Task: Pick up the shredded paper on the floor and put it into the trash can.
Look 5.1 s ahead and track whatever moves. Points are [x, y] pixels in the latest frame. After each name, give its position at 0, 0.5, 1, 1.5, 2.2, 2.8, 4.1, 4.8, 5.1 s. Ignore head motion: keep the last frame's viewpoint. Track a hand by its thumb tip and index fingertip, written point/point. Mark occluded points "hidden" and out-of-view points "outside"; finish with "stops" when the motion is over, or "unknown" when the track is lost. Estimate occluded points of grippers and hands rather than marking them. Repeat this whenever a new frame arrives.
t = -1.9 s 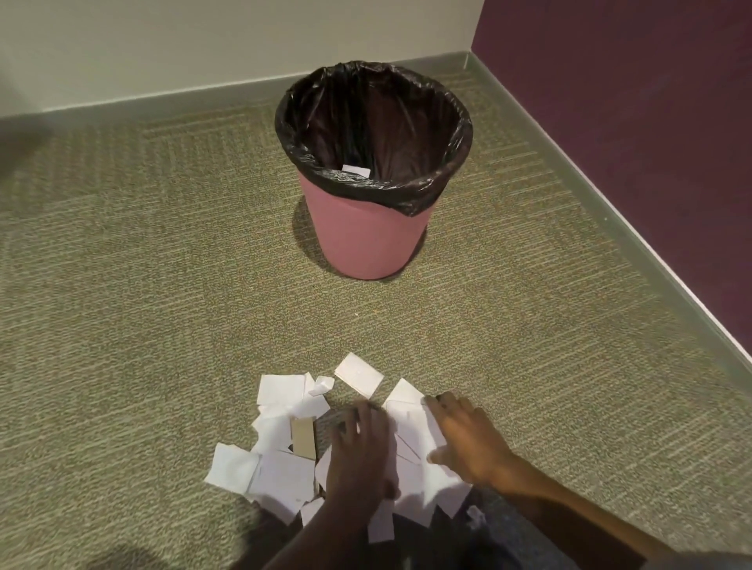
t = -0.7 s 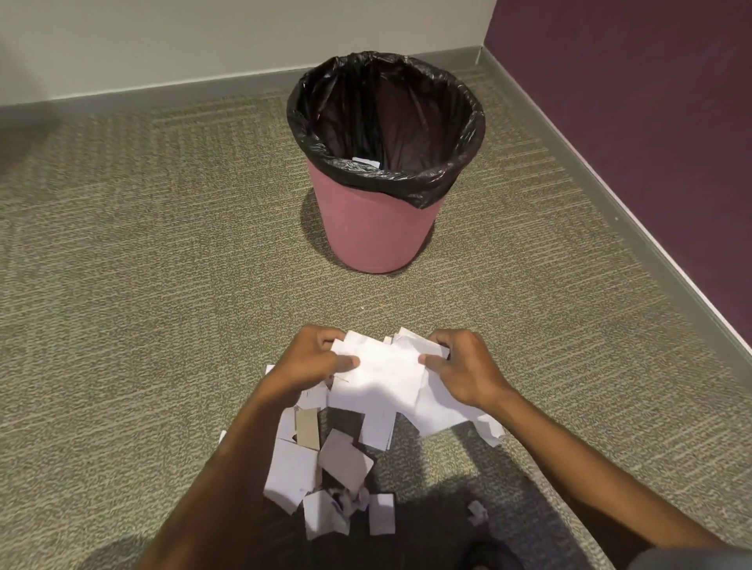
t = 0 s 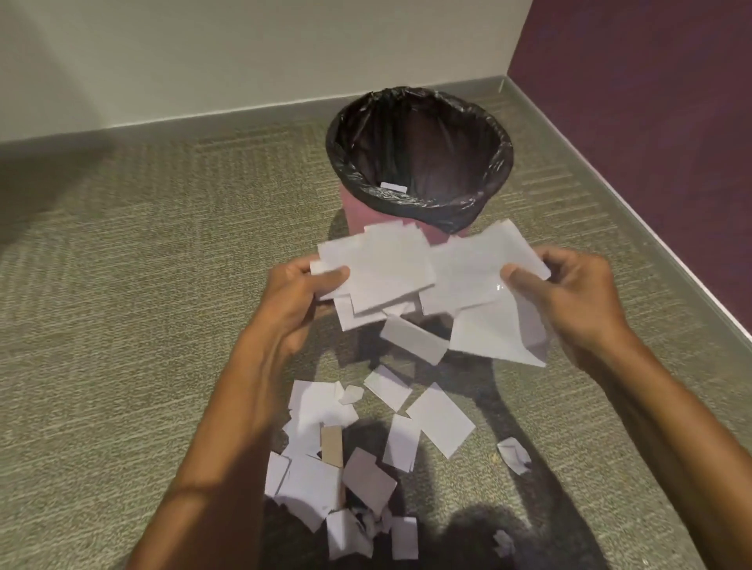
bunch of large white paper pieces: [432, 280] [435, 103] [432, 134] [456, 172] hidden hidden hidden hidden hidden
handful of white paper scraps: hidden [395, 398] [395, 398] [395, 398] [395, 398] [396, 409] [395, 402] [395, 410] [394, 413]
handful of white paper scraps: [441, 420] [441, 420] [441, 420] [441, 420] [441, 420] [431, 413] [431, 406] [426, 414] [438, 427]
left hand: [345, 274]/[343, 257] [344, 114]/[337, 98] [354, 113]/[338, 102] [393, 98]/[371, 115] [391, 381]/[377, 345] [403, 486]/[398, 415] [396, 423]/[397, 397] [390, 413]/[394, 404] [390, 415]/[393, 399]
right hand: [504, 261]/[505, 253] [513, 94]/[522, 92] [492, 118]/[506, 107] [485, 112]/[478, 118] [442, 348]/[441, 340] [439, 438]/[425, 392] [444, 441]/[418, 412] [443, 425]/[417, 393] [442, 415]/[418, 390]

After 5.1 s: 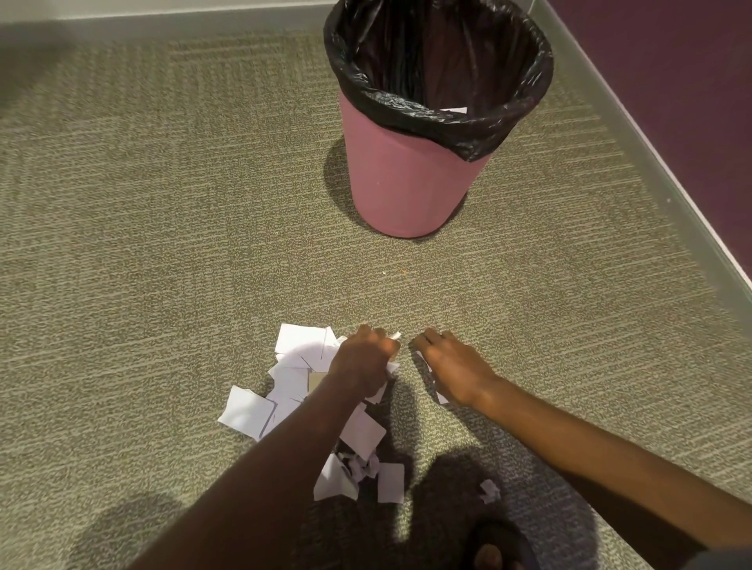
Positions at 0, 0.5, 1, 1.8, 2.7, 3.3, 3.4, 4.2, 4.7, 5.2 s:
handful of white paper scraps: [388, 362] [385, 338] [438, 24] hidden hidden hidden hidden hidden hidden hidden
handful of white paper scraps: [432, 378] [481, 341] [490, 26] hidden hidden hidden hidden hidden hidden hidden
bunch of white and tan paper scraps: [305, 370] [305, 370] [305, 370] [305, 370] [309, 363] [309, 370] [310, 368] [343, 150] outside [457, 54]
bunch of crumpled white paper scraps: [348, 470] [348, 470] [348, 470] [348, 470] [334, 473] [345, 429] [356, 399] [462, 165] [497, 2] [487, 84]
left hand: [382, 364]/[387, 348] [391, 324]/[388, 309] [446, 16]/[423, 0] [327, 288]/[304, 283] [328, 382]/[323, 350] [334, 374]/[328, 366] [332, 374]/[330, 367] [358, 142]/[359, 132] outside [437, 2]/[418, 5]
right hand: [437, 367]/[414, 341] [463, 317]/[450, 308] outside [485, 361]/[500, 358] [345, 454]/[334, 409] [355, 417]/[345, 414] [364, 388]/[353, 389] [455, 142]/[451, 125] [487, 10]/outside [486, 51]/[478, 58]

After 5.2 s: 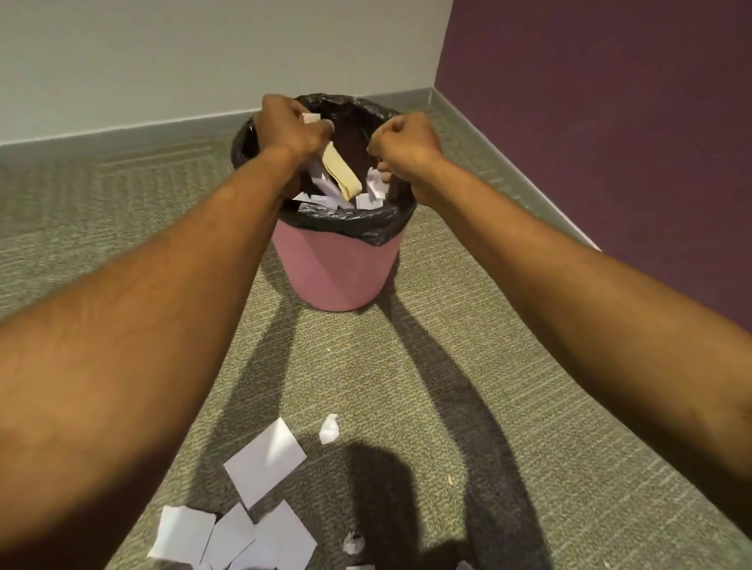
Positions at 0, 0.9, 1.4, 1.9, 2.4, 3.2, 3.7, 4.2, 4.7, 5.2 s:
handful of flat white paper pieces: [264, 462] [264, 462] [280, 452] [290, 453] [283, 525] [303, 512] [301, 131] hidden hidden hidden
handful of small white paper scraps: outside outside outside outside [345, 557] [340, 501] [371, 134] hidden hidden hidden
few white paper squares: [197, 536] [197, 536] [197, 536] [197, 536] [197, 536] [197, 536] [197, 536] [197, 536] [197, 536] [174, 551]
left hand: [328, 120]/[314, 122] [266, 389]/[250, 378] [276, 513]/[269, 455] [280, 490]/[303, 444] [281, 559]/[310, 522] [297, 518]/[284, 528] [291, 146]/[284, 136] [285, 153]/[293, 151] [216, 502]/[186, 441] outside/[203, 503]
right hand: [377, 153]/[372, 159] [319, 384]/[307, 380] [347, 455]/[324, 444] [346, 529]/[335, 529] [357, 566]/[352, 569] [332, 517]/[317, 502] [349, 132]/[351, 130] [368, 160]/[359, 140] [284, 498]/[253, 479] outside/[229, 553]

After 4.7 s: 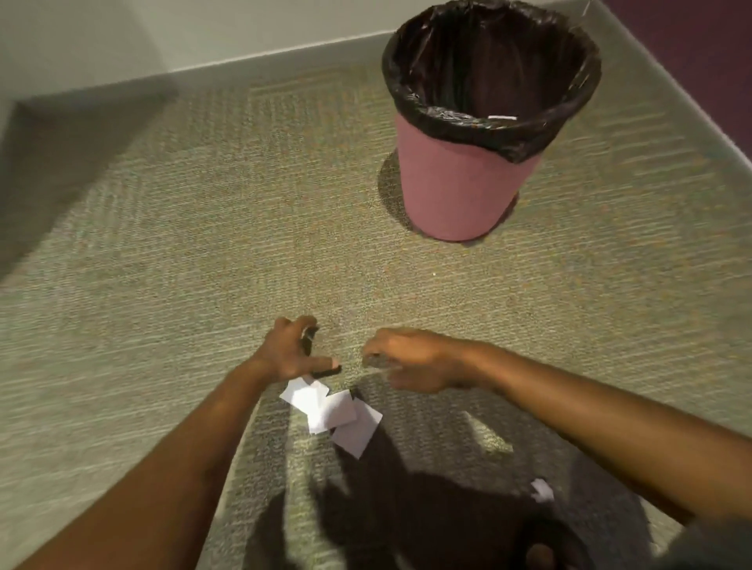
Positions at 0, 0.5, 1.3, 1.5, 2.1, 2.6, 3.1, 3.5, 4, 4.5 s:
few white paper squares: [317, 403] [301, 392] [316, 402] [323, 406] [444, 397] [561, 388] [603, 411] [592, 428] [585, 357] outside
white paper scrap: [357, 429] [350, 438] [363, 434] [396, 392] [492, 371] [550, 451] [530, 469] [509, 475] [522, 442] outside
left hand: [336, 370]/[314, 323] [335, 436]/[322, 372] [337, 434]/[350, 391] [342, 433]/[347, 385] [387, 377]/[386, 376] [515, 389]/[499, 392] [548, 404]/[547, 405] [519, 434]/[522, 429] [523, 367]/[527, 368] [478, 44]/[457, 27]
right hand: [391, 378]/[367, 359] [372, 433]/[341, 411] [392, 423]/[386, 429] [415, 390]/[418, 399] [500, 377]/[512, 390] [545, 466]/[546, 453] [538, 477]/[540, 458] [491, 494]/[497, 470] [519, 439]/[512, 424] [598, 39]/[589, 40]

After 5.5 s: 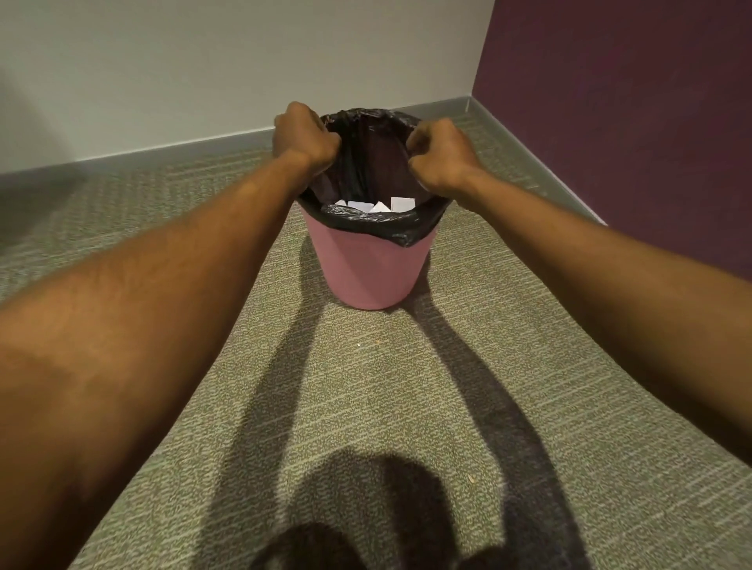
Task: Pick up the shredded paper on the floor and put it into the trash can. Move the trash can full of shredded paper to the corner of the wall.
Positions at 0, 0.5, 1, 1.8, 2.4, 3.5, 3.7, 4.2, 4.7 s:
pink trash can with black liner: [371, 209] [371, 209] [371, 209] outside hidden hidden outside outside [478, 11]
left hand: [330, 138]/[326, 141] [298, 168]/[290, 177] [297, 160]/[296, 166] outside unknown
right hand: [425, 161]/[410, 145] [452, 167]/[457, 178] [456, 172]/[456, 174] outside unknown

